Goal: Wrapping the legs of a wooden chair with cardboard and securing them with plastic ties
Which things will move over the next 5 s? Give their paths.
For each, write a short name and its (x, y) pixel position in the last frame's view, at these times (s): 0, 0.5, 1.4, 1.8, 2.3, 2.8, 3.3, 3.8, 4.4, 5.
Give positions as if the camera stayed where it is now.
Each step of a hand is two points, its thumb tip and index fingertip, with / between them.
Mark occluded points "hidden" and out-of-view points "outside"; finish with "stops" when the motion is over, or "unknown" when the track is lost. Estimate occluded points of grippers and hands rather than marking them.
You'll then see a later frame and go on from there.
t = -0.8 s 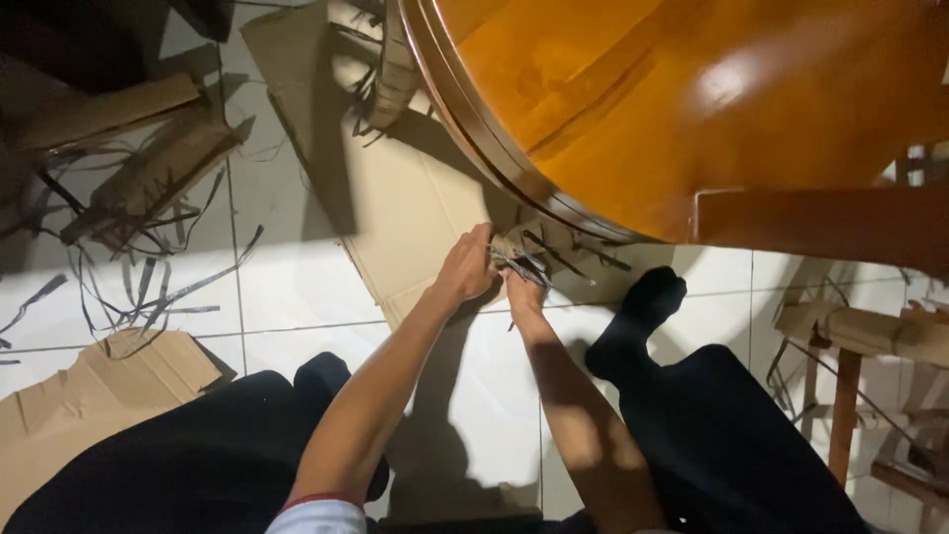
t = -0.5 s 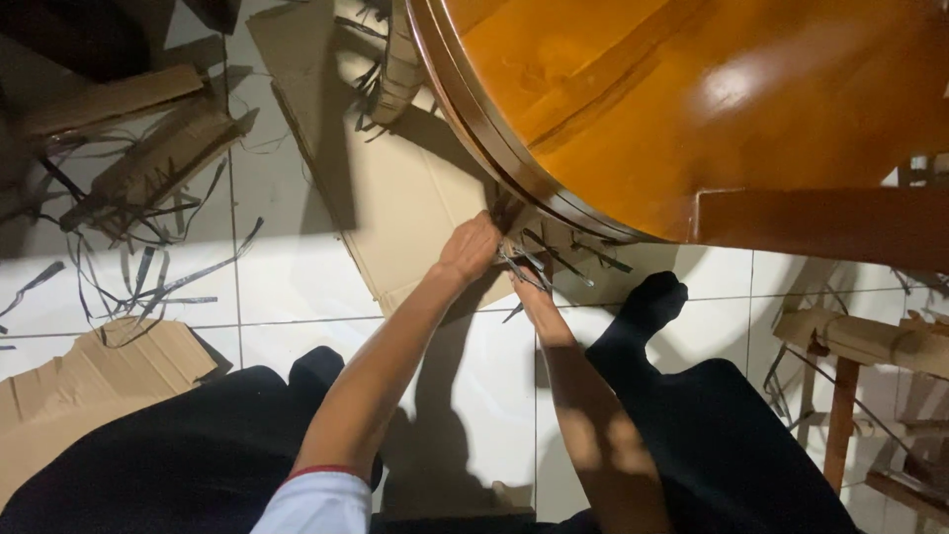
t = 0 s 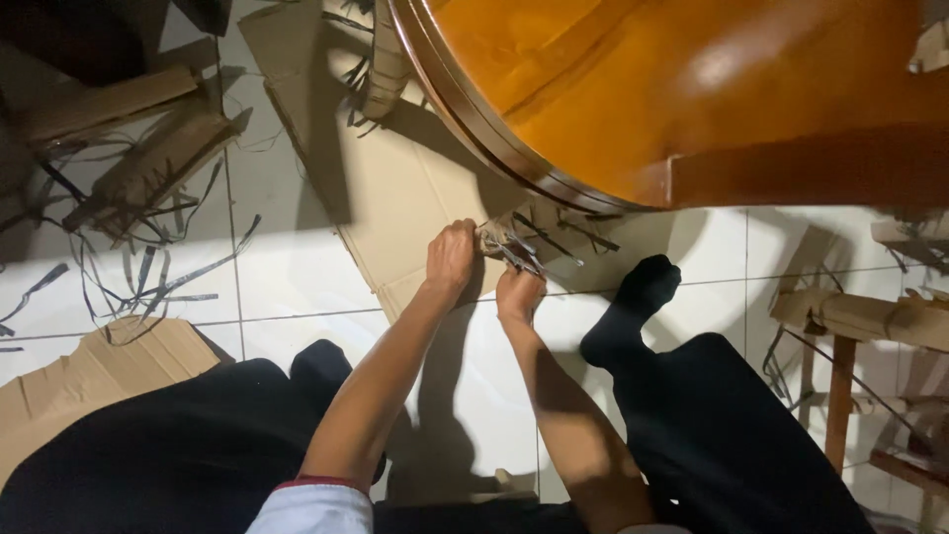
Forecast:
black plastic tie strip: (507, 254) (478, 283) (479, 280) (485, 281) (489, 282) (492, 276) (486, 259) (489, 263) stops
left hand: (468, 235)/(470, 236) (458, 277)/(456, 279) (482, 292)/(473, 297) (475, 282)/(471, 275) (475, 275)/(476, 269) (490, 268)/(490, 276) (449, 229)/(458, 233) (474, 256)/(469, 252) (477, 267)/(479, 261) (485, 267)/(487, 264)
right hand: (516, 264)/(509, 265) (507, 296)/(499, 273) (491, 295)/(479, 280) (486, 295)/(484, 293) (494, 292)/(488, 287) (495, 286)/(496, 289) (521, 288)/(514, 284) (501, 286)/(501, 289) (481, 278)/(477, 280) (492, 269)/(491, 270)

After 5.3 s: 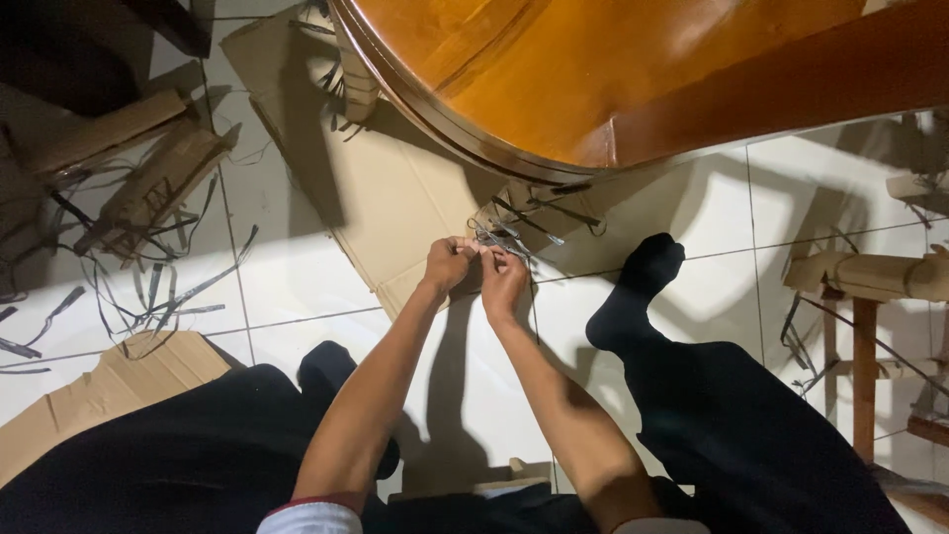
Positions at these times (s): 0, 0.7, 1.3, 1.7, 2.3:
left hand: (476, 250)/(477, 248) (473, 252)/(476, 249) (470, 248)/(471, 241) (465, 238)/(468, 237) (422, 229)/(423, 223)
right hand: (482, 250)/(488, 255) (479, 258)/(479, 250) (481, 250)/(481, 250) (489, 248)/(485, 254) (516, 268)/(519, 266)

